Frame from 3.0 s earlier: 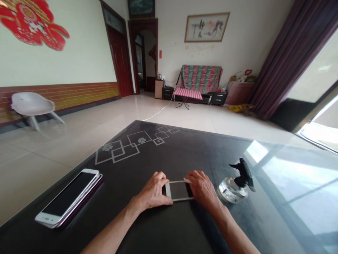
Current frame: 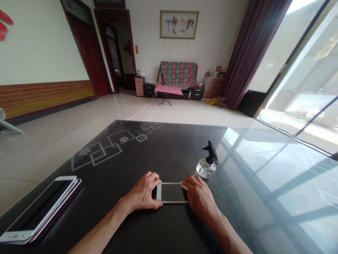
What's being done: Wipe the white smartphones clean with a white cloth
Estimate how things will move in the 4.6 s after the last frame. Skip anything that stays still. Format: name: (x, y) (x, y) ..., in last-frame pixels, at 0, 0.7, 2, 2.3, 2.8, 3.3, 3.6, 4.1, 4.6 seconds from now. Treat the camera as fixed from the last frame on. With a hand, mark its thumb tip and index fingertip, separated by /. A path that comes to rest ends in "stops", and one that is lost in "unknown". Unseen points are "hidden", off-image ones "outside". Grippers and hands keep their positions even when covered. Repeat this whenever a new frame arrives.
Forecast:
white smartphone: (173, 193) (172, 188) (171, 185) (172, 185) (170, 184) (170, 186) (172, 185) stops
small white cloth: (184, 186) (180, 184) (170, 181) (174, 193) (165, 180) (164, 180) (166, 186) (165, 186) (162, 187)
left hand: (160, 202)/(162, 189) (161, 199)/(163, 185) (162, 198)/(162, 183) stops
right hand: (188, 188)/(181, 187) (183, 186)/(177, 187) (174, 183)/(167, 184) (179, 198)/(170, 198) (170, 181)/(163, 181) (168, 181)/(162, 181) (169, 191)/(163, 193) (168, 191)/(161, 192) (166, 192)/(158, 193)

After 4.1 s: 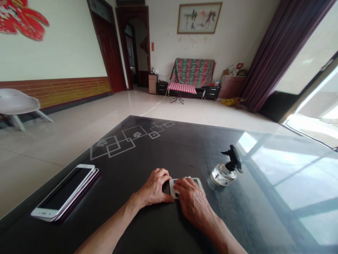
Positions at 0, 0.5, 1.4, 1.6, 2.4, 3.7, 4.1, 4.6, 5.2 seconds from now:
small white cloth: (178, 188) (175, 189) (179, 188) (184, 192) (191, 192) (198, 197) (181, 189) (193, 183) (190, 183)
right hand: (182, 194)/(174, 194) (180, 195)/(171, 194) (182, 197)/(172, 196) (188, 199)/(178, 199) (195, 200)/(184, 197) (201, 204)/(190, 198) (182, 196)/(176, 197) (195, 190)/(189, 184) (193, 189)/(186, 184)

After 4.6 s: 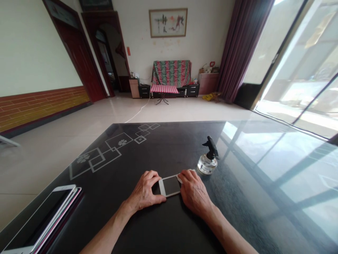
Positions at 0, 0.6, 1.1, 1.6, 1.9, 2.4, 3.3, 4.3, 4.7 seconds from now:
small white cloth: (181, 178) (177, 179) (172, 183) (165, 184) (167, 182) (182, 179) (166, 185) (177, 178) (182, 177)
right hand: (183, 184)/(177, 180) (181, 184)/(174, 181) (176, 189)/(170, 180) (168, 188)/(162, 190) (174, 189)/(166, 190) (186, 180)/(179, 181) (168, 186)/(163, 186) (180, 179)/(175, 179) (185, 178)/(180, 178)

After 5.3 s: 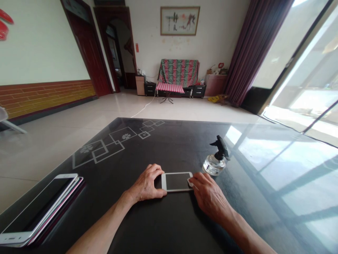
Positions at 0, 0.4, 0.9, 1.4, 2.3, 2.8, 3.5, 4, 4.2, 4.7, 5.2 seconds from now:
small white cloth: (191, 183) (194, 189) (175, 186) (188, 185) (175, 189) (167, 188) (178, 185) (179, 185) (180, 185) (172, 186) (167, 176)
left hand: (163, 192)/(166, 176) (164, 193)/(167, 176) (164, 193)/(167, 176) (164, 193)/(167, 176) (163, 195)/(167, 177) (161, 193)/(167, 179) (167, 188)/(166, 178) (165, 190)/(165, 179) (160, 193)/(166, 178) (155, 189)/(167, 178) (156, 186)/(167, 177)
right hand: (195, 185)/(192, 190) (199, 193)/(194, 196) (178, 190)/(175, 194) (191, 185)/(185, 188) (181, 194)/(174, 195) (164, 190)/(167, 190) (178, 185)/(180, 188) unknown

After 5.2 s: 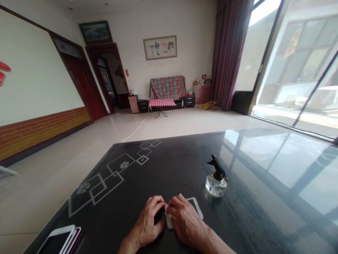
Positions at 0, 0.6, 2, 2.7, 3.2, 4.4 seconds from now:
small white cloth: (170, 208) (176, 204) (172, 201) (171, 220) (176, 207) (178, 207)
left hand: (160, 222)/(170, 209) (162, 226)/(169, 208) (165, 230)/(169, 209) (165, 229)/(169, 208) (166, 228)/(169, 208) (169, 229)/(170, 207)
right hand: (174, 218)/(169, 219) (177, 221)/(171, 224) (171, 218)/(166, 218) (173, 226)/(169, 227) (177, 218)/(171, 216) (185, 212)/(176, 210)

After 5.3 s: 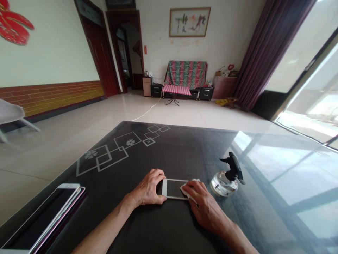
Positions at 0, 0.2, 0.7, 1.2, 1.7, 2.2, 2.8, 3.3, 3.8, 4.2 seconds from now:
white smartphone: (177, 189) (175, 180) (173, 172) stops
small white cloth: (186, 190) (183, 180) (181, 171) (188, 169) (193, 172) (204, 164) (207, 162) (186, 169) stops
clear spray bottle with black trigger: (225, 182) (225, 182) (225, 182) (225, 182) (228, 180) (235, 178) (245, 175) (239, 173) stops
left hand: (163, 198)/(169, 183) (162, 187)/(167, 174) (160, 177)/(166, 166) (159, 175)/(165, 166) (158, 175)/(165, 166) (158, 175)/(165, 166) (158, 176)/(165, 166) (160, 176)/(166, 166) stops
right hand: (194, 199)/(181, 190) (190, 188)/(178, 180) (185, 180)/(177, 172) (191, 172)/(184, 168) (198, 172)/(191, 172) (206, 161)/(202, 161) (209, 158)/(205, 158) (190, 171)/(182, 171) stops

